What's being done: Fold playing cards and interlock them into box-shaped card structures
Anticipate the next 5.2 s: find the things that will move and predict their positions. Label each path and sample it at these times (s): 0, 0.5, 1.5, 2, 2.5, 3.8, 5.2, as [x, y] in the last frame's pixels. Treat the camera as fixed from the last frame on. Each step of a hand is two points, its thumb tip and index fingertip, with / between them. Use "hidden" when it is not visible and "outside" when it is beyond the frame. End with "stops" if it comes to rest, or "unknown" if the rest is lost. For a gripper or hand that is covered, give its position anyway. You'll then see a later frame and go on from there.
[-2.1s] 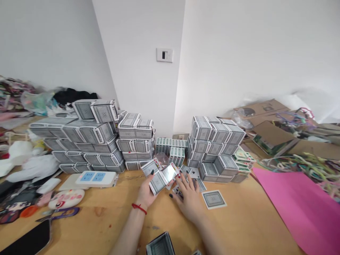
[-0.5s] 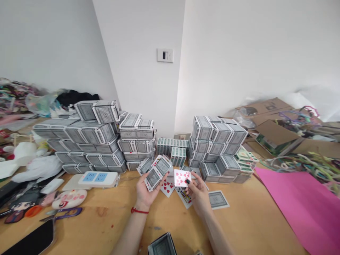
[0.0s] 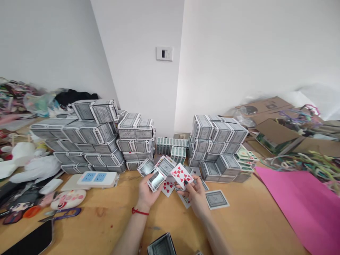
flat interlocked playing-card panel: [158, 173] [160, 172] [161, 173] [162, 174] [165, 175] [166, 177] [163, 176]
red hearts playing card: [182, 176] [178, 181] [179, 185] [180, 185] [180, 186] [181, 188] [178, 189]
left hand: [154, 175]/[155, 172] [159, 177]/[157, 168] [161, 177]/[159, 165] [164, 177]/[163, 168] [167, 180]/[167, 171] [165, 181]/[166, 173] [164, 175]/[163, 168]
right hand: [188, 182]/[191, 180] [181, 186]/[180, 184] [181, 190]/[181, 192] [181, 190]/[181, 191] [181, 189]/[181, 189] [180, 189]/[179, 188] [181, 187]/[180, 193]

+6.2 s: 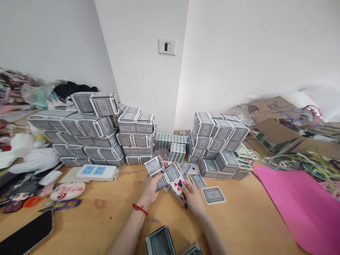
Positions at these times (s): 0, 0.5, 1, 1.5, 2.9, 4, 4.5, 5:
red hearts playing card: [178, 186] [179, 187] [179, 184] [180, 185] [187, 181] [184, 184] [184, 182] [187, 179]
left hand: [164, 173]/[163, 165] [168, 176]/[168, 167] [166, 173]/[167, 165] [168, 175]/[168, 167] [162, 184]/[167, 175] [167, 175]/[168, 168] [166, 175]/[166, 168] [164, 174]/[163, 166]
right hand: [180, 183]/[181, 189] [180, 183]/[181, 190] [179, 185]/[180, 188] [179, 185]/[180, 190] [193, 185]/[185, 178] [186, 182]/[191, 184] [189, 179]/[192, 183] [195, 177]/[198, 181]

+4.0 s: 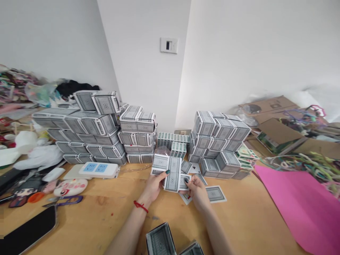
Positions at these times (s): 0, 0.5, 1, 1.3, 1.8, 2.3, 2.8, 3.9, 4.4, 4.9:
flat interlocked playing-card panel: [168, 171] [167, 171] [165, 169] [163, 168] stops
red hearts playing card: [184, 182] [185, 180] [188, 177] [187, 174] [187, 174] [188, 173] [188, 173] [188, 173] [184, 177] [183, 179]
left hand: [168, 173]/[168, 166] [167, 173]/[167, 166] [164, 172]/[164, 164] [163, 170]/[163, 163] [164, 171]/[164, 164] [164, 171]/[164, 164] [164, 171]/[164, 164] [165, 170]/[163, 161] stops
right hand: [187, 181]/[191, 183] [190, 177]/[192, 181] [195, 176]/[198, 180] [194, 175]/[195, 176] [193, 176]/[193, 176] [195, 175]/[195, 176] [194, 175]/[195, 176] [193, 175]/[194, 176] [190, 176]/[190, 179] [188, 177]/[189, 185]

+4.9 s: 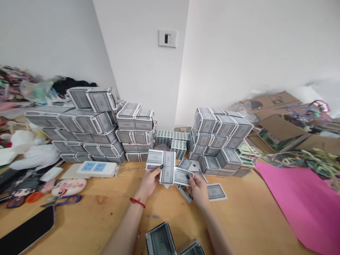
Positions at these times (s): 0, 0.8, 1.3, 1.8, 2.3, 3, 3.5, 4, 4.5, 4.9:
flat interlocked playing-card panel: [163, 165] [165, 167] [170, 168] [171, 170] [171, 171] [173, 170] [169, 171] [168, 168] [165, 169] [170, 174]
red hearts playing card: [183, 177] [182, 178] [184, 180] [185, 180] [186, 181] hidden hidden [184, 175] [180, 177] [181, 186]
left hand: [163, 168]/[162, 160] [166, 168]/[164, 161] [170, 172]/[169, 164] [171, 173]/[170, 164] [172, 175]/[172, 167] [170, 177]/[173, 167] [169, 174]/[166, 163] [168, 173]/[166, 163] [168, 172]/[167, 164] [174, 177]/[175, 169]
right hand: [188, 175]/[189, 183] [187, 176]/[187, 185] [186, 177]/[185, 185] [185, 177]/[184, 182] [185, 178]/[183, 184] [186, 177]/[187, 184] [185, 184]/[188, 191] [189, 175]/[186, 185] [182, 180]/[179, 186] [181, 181]/[181, 187]

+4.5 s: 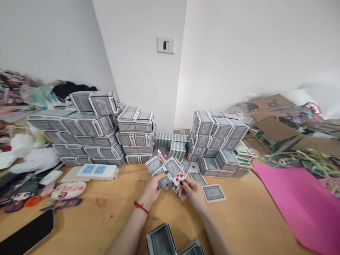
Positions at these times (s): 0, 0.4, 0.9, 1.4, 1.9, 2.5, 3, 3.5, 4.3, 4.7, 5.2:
flat interlocked playing-card panel: [165, 171] [169, 175] [171, 176] [172, 175] [172, 174] [173, 173] [174, 177] [171, 175] [158, 169] [153, 170] [164, 173]
red hearts playing card: [180, 178] [180, 187] hidden hidden hidden hidden hidden hidden hidden hidden hidden
open L-shaped playing-card box: [166, 242] [166, 242] [166, 242] [166, 242] [166, 242] [166, 242] [166, 242] [166, 242] [168, 244] [182, 205] [174, 204]
left hand: [167, 173]/[167, 166] [173, 178]/[174, 170] [175, 180]/[176, 174] [177, 179]/[175, 171] [175, 178]/[175, 169] [166, 175]/[170, 161] [157, 165]/[164, 162] [152, 165]/[160, 161] [140, 166]/[147, 159] [134, 166]/[142, 159] [150, 166]/[154, 158]
right hand: [182, 181]/[179, 187] [181, 182]/[180, 188] [184, 178]/[184, 190] [184, 178]/[183, 189] [188, 177]/[186, 188] [189, 176]/[188, 186] [191, 176]/[188, 182] [189, 178]/[185, 185] [188, 248]/[176, 248] [190, 190]/[179, 196] [177, 184]/[171, 173]

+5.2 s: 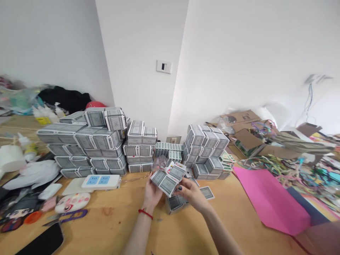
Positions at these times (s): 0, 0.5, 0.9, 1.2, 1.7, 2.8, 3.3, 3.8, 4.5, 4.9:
flat interlocked playing-card panel: [168, 178] [172, 184] [182, 183] [180, 188] [179, 195] [178, 195] [179, 191] [177, 193] stops
left hand: [154, 174]/[158, 166] [157, 174]/[162, 170] [159, 174]/[166, 173] [165, 185]/[168, 177] [176, 216]/[170, 189] [175, 211]/[171, 188] [174, 210]/[170, 186] stops
right hand: [182, 187]/[175, 179] [185, 187]/[178, 178] [191, 201]/[181, 177] [189, 203]/[176, 186] [187, 204]/[177, 192] [183, 206]/[177, 193] [187, 205]/[175, 188] [186, 203]/[175, 190] [185, 201]/[177, 190] [184, 200]/[177, 190]

